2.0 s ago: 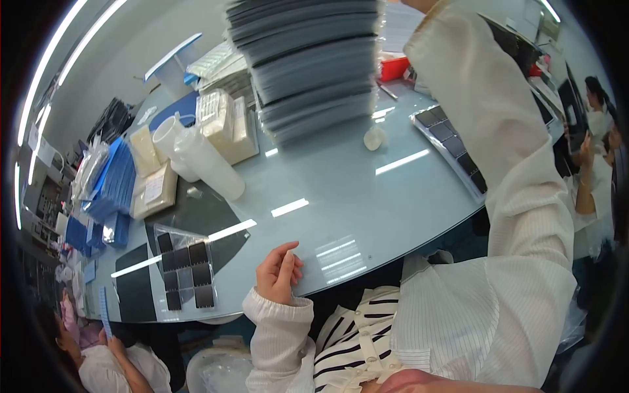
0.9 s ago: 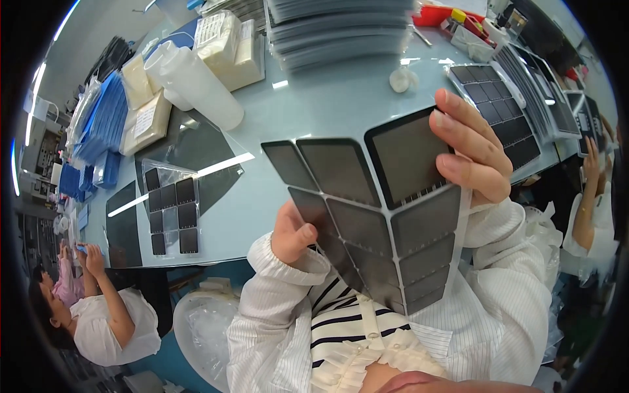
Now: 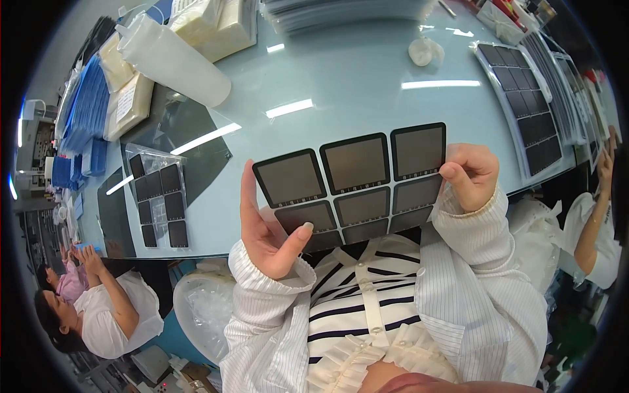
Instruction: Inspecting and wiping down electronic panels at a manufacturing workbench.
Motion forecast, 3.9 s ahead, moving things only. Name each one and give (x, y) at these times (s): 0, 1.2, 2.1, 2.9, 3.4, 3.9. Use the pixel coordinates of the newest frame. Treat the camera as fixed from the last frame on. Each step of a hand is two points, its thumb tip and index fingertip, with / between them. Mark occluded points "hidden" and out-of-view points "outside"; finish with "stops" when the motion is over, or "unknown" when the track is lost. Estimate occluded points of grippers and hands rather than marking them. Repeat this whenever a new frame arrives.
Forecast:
clear sheet with a grid of dark panels: (356, 211) (361, 224) (348, 220) (355, 234) (360, 253) (362, 252)
dark rectangular display panel: (355, 163) (365, 180) (336, 172) (357, 207) (363, 218) (318, 201)
left hand: (308, 223)/(245, 162) (309, 241)/(235, 175) (299, 241)/(214, 177) (302, 268)/(304, 236) (290, 250)/(296, 241) (312, 213)/(324, 217)
right hand: (443, 166)/(443, 177) (445, 182)/(462, 190) (430, 169)/(443, 185) (393, 213)/(388, 195) (395, 229)/(391, 207) (394, 230)/(382, 209)

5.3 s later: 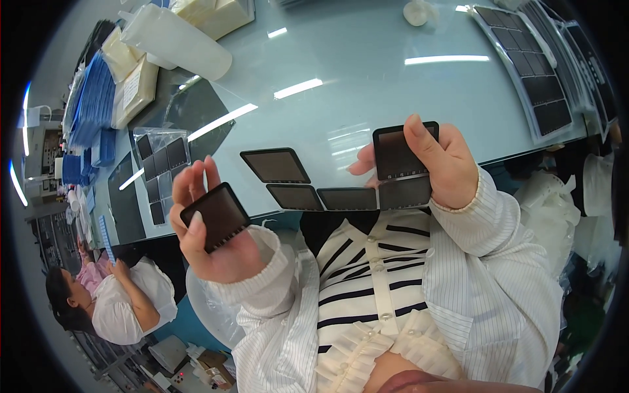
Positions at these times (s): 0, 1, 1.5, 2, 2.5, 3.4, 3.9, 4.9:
clear sheet with a grid of dark panels: (347, 196) (342, 189) (315, 206) (322, 194) (327, 188) (380, 197) (386, 198) (361, 159)
dark rectangular display panel: (215, 216) (236, 228) (218, 235) (225, 231) (235, 232) (278, 241) (278, 245) (255, 247)
dark rectangular display panel: hidden hidden hidden hidden (345, 228) hidden hidden (365, 217)
left hand: (191, 225)/(198, 215) (252, 204)/(256, 203) (225, 213)/(220, 200) (219, 209)/(220, 192) (244, 228)/(250, 223) (303, 231)/(303, 235) (305, 240)/(308, 235) (276, 234)/(282, 236)
right hand: (415, 108)/(370, 152) (429, 138)/(423, 139) (417, 172)/(416, 166) (420, 126)/(413, 120) (436, 104)/(427, 95) (481, 107)/(474, 92) (486, 108)/(476, 93) (510, 54)/(487, 27)

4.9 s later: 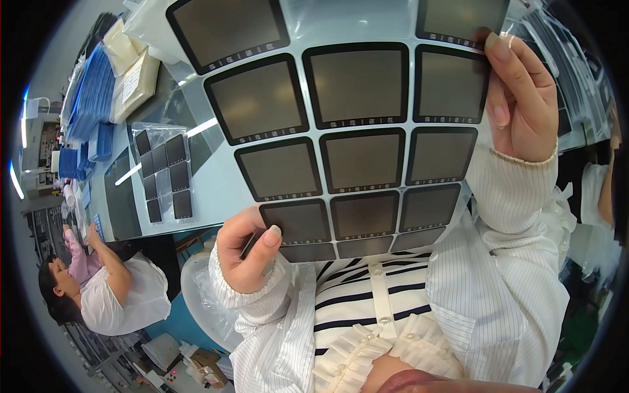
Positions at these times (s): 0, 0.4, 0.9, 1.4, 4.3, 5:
clear sheet with a grid of dark panels: (362, 157) (331, 158) (307, 152) (304, 115) (321, 74) (350, 74)
dark rectangular display panel: (253, 244) (233, 243) (221, 244) (223, 246) (216, 243) (252, 249)
dark rectangular display panel: (365, 214) (339, 213) (322, 213) (324, 187) (322, 118) (361, 133)
left hand: (274, 231)/(280, 234) (251, 230)/(259, 228) (235, 232)/(245, 223) (234, 231)/(243, 229) (232, 222)/(235, 219) (286, 235)/(284, 236)
right hand: (509, 60)/(488, 34) (485, 32)/(457, 11) (442, 9)/(422, 1) outside unknown

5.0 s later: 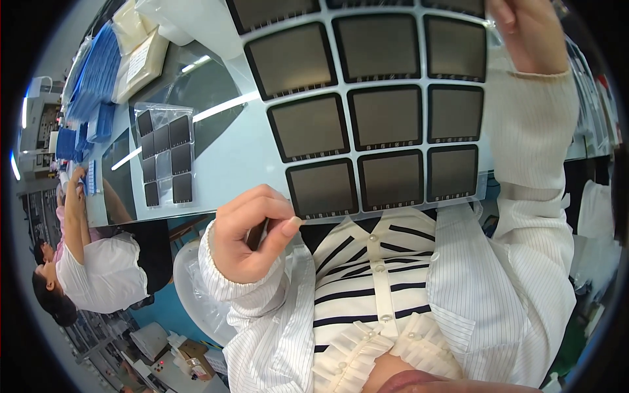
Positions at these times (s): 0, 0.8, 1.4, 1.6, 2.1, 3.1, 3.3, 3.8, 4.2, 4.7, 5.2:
clear sheet with a grid of dark panels: (378, 59) (353, 101) (334, 97) (336, 95) (354, 87) (363, 91) (362, 87) (365, 93) (367, 102) (364, 114) (362, 118)
dark rectangular display panel: (257, 235) (319, 183) (330, 151) (330, 151) (296, 181) hidden hidden hidden hidden hidden hidden
dark rectangular display panel: (385, 117) (364, 138) (345, 145) (348, 139) (303, 181) hidden hidden hidden hidden hidden hidden
left hand: (294, 222)/(291, 223) (345, 177)/(325, 179) (360, 140)/(328, 148) (351, 139)/(330, 147) (283, 182)/(284, 195) (240, 210)/(244, 207) (263, 226)/(258, 217) (314, 236)/(333, 209) (293, 184)/(285, 151) (288, 201)/(278, 159) (293, 213)/(279, 162)
right hand: outside (412, 58)/(409, 83) (379, 146)/(361, 119) (384, 140)/(367, 111) (420, 135)/(407, 101) (424, 145)/(405, 97) (425, 145)/(407, 97) (435, 113)/(419, 95) (439, 106)/(423, 88) (441, 118)/(426, 80) (443, 129)/(425, 78)

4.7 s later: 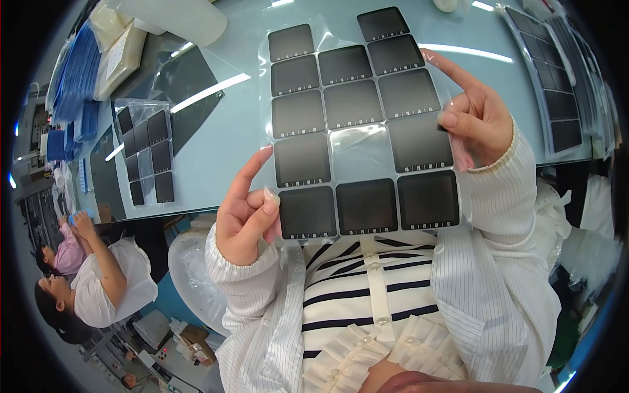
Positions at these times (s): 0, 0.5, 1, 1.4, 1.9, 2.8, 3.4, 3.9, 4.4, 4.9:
clear sheet with a grid of dark panels: (354, 107) (354, 114) (345, 114) (343, 108) (349, 90) (347, 95) stops
partly filled clear panel sheet: (145, 151) (145, 151) (145, 151) (145, 151) (151, 148) (110, 223) (281, 360) (309, 370) (276, 324) (208, 303)
dark rectangular display panel: (125, 120) (125, 120) (125, 120) (125, 120) (130, 117) (62, 192) (312, 303) (314, 357) (376, 349) (370, 142)
dark rectangular display panel: (129, 143) (129, 143) (129, 143) (129, 143) (135, 141) (79, 236) (271, 351) outside (273, 334) (186, 332)
left hand: (270, 201)/(261, 154) (276, 214)/(262, 156) (276, 217)/(256, 159) (158, 182)/(139, 169) (143, 160)/(124, 157) (90, 261)/(64, 224) (244, 341)/(259, 293) (266, 368)/(320, 352) (223, 340)/(244, 314) (188, 339)/(172, 307)
right hand: (446, 113)/(431, 65) (449, 126)/(430, 63) (432, 139)/(422, 64) (434, 125)/(424, 68) (434, 115)/(430, 68) (475, 113)/(475, 65) (359, 337)/(327, 232) (346, 365)/(284, 316) (395, 365)/(344, 315) (371, 170)/(359, 120)

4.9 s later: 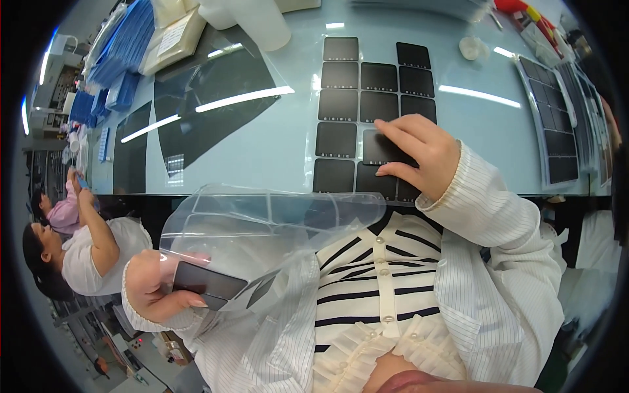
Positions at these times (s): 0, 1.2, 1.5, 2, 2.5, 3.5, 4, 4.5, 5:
partly filled clear panel sheet: (246, 251) (278, 257) (288, 276) (273, 258) (276, 258) (190, 105) stops
dark rectangular display panel: (391, 148) (374, 142) stops
dark rectangular display panel: (209, 282) (265, 268) (304, 270) (314, 272) (360, 284) (398, 60) (376, 54) stops
left hand: (202, 297)/(199, 258) (245, 291)/(232, 277) (286, 295)/(265, 281) (305, 313)/(291, 292) (224, 296)/(243, 254) (279, 128)/(283, 101) (304, 130)/(318, 99) stops
right hand: (390, 170)/(386, 129) (385, 180)/(384, 142) (331, 306)/(317, 227) (322, 300)/(298, 234) (367, 305)/(343, 246) (404, 77)/(401, 53) (383, 67)/(380, 49) stops

